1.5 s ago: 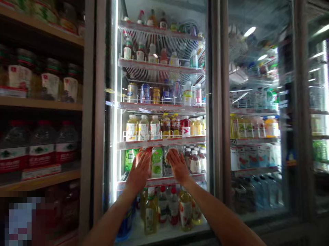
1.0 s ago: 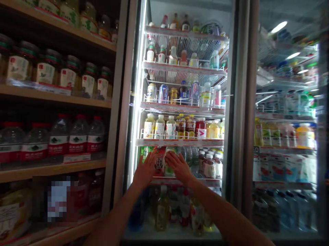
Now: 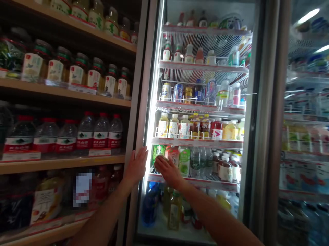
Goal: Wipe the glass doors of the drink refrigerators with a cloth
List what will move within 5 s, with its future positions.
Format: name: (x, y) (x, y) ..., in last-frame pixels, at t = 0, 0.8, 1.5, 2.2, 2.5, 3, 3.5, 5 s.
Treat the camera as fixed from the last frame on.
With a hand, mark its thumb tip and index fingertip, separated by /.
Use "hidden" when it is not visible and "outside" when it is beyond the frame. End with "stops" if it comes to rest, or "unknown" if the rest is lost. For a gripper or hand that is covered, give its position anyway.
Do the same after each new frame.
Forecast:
small beige cloth: (160, 164) (174, 166) (199, 169) (222, 171) (240, 162) (232, 146) (240, 138) (212, 129)
left hand: (140, 162)/(147, 151) (149, 163)/(156, 151) (183, 165)/(187, 154) (185, 167)/(191, 158) (185, 166)/(193, 156) (185, 153)/(191, 144) (191, 145)/(193, 134) (213, 133)/(217, 126)
right hand: (159, 167)/(153, 161) (175, 169)/(167, 163) (198, 172)/(191, 164) (223, 176)/(216, 166) (239, 173)/(236, 159) (233, 150)/(232, 139) (235, 143)/(233, 133) (231, 139)/(235, 129)

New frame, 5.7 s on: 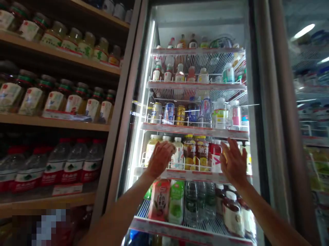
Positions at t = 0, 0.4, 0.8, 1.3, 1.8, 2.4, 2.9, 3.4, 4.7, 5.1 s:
small beige cloth: (166, 148) (168, 140) (176, 127) (215, 143) (256, 152) (221, 146) (205, 165) (181, 147) (180, 122) (216, 127)
left hand: (168, 153)/(172, 145) (173, 147)/(173, 134) (183, 135)/(183, 123) (214, 148)/(223, 142) (257, 158)/(267, 154) (225, 161)/(234, 153) (205, 168)/(215, 163) (179, 157)/(188, 149) (185, 128)/(187, 118) (219, 134)/(223, 125)
right hand: (221, 154)/(220, 142) (227, 158)/(226, 146) (240, 156)/(245, 143) (258, 159)/(264, 144) (284, 161)/(292, 145) (262, 158)/(267, 142) (230, 153)/(231, 139) (210, 155)/(208, 142) (237, 151)/(242, 137) (260, 152)/(265, 137)

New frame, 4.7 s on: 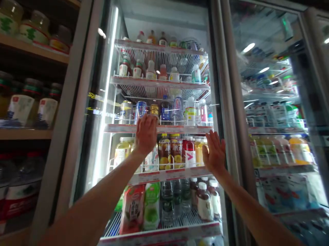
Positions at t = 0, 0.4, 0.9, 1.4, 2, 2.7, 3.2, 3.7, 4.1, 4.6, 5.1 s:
small beige cloth: (150, 122) (186, 125) (204, 140) (164, 132) (100, 129) (133, 121) (196, 132) (209, 135) (211, 154) (196, 179) (173, 159)
left hand: (155, 128)/(157, 117) (188, 132)/(192, 123) (204, 146)/(210, 138) (165, 139)/(169, 129) (116, 134)/(113, 121) (142, 127)/(141, 116) (197, 138)/(204, 130) (209, 143)/(215, 136) (211, 162)/(219, 156) (193, 186)/(204, 180) (174, 175)/(183, 166)
right hand: (204, 146)/(207, 132) (221, 145)/(224, 131) (227, 149)/(229, 135) (199, 145)/(201, 132) (182, 143)/(181, 129) (204, 143)/(206, 130) (224, 144)/(226, 130) (235, 149)/(236, 135) (231, 155)/(230, 141) (220, 160)/(220, 145) (204, 168)/(203, 153)

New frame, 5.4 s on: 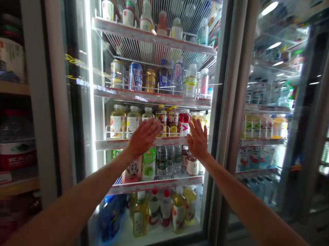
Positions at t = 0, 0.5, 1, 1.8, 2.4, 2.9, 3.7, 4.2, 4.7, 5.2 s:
small beige cloth: (153, 127) (140, 153) (106, 144) (120, 140) (174, 145) (198, 152) (152, 176) (128, 160) (123, 156) (93, 177)
left hand: (155, 142)/(164, 133) (136, 155)/(146, 148) (114, 152)/(116, 140) (130, 151)/(132, 140) (174, 155)/(183, 148) (196, 159)/(204, 153) (149, 179)/(159, 174) (134, 169)/(134, 157) (97, 190)/(87, 175) (81, 195)/(81, 177)
right hand: (188, 135)/(189, 121) (169, 140)/(167, 126) (163, 150)/(162, 137) (182, 150)/(183, 137) (198, 153)/(199, 141) (210, 157)/(211, 146) (185, 161)/(185, 148) (145, 179)/(135, 170) (110, 169)/(105, 158) (90, 181)/(80, 176)

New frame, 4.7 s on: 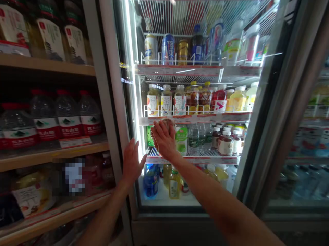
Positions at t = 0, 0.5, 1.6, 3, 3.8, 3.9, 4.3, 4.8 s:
small beige cloth: (164, 128) (142, 144) (178, 143) (228, 138) (247, 154) (220, 148) (219, 138) (209, 139)
left hand: (146, 154)/(139, 141) (136, 156)/(135, 142) (151, 148)/(152, 133) (177, 149)/(174, 135) (176, 158)/(176, 144) (177, 158)/(176, 144) (170, 155)/(170, 140) (162, 155)/(162, 141)
right hand: (155, 138)/(150, 129) (141, 146)/(134, 142) (178, 146)/(169, 140) (224, 143)/(229, 131) (234, 155)/(250, 147) (217, 155)/(220, 143) (218, 144)/(218, 132) (213, 144)/(206, 135)

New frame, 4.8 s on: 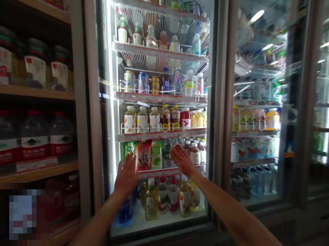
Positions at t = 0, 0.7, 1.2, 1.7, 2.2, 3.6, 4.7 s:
small beige cloth: (176, 151) (185, 135) (169, 136) (156, 129) (125, 149) (151, 148) (186, 142)
left hand: (134, 170)/(135, 156) (136, 162)/(135, 149) (129, 161)/(129, 148) (120, 162)/(121, 148) (99, 170)/(102, 154) (123, 172)/(128, 157) (154, 164)/(159, 152)
right hand: (179, 155)/(173, 148) (186, 141)/(184, 131) (167, 142)/(163, 134) (152, 140)/(147, 131) (127, 151)/(117, 147) (151, 163)/(144, 156) (183, 152)/(180, 143)

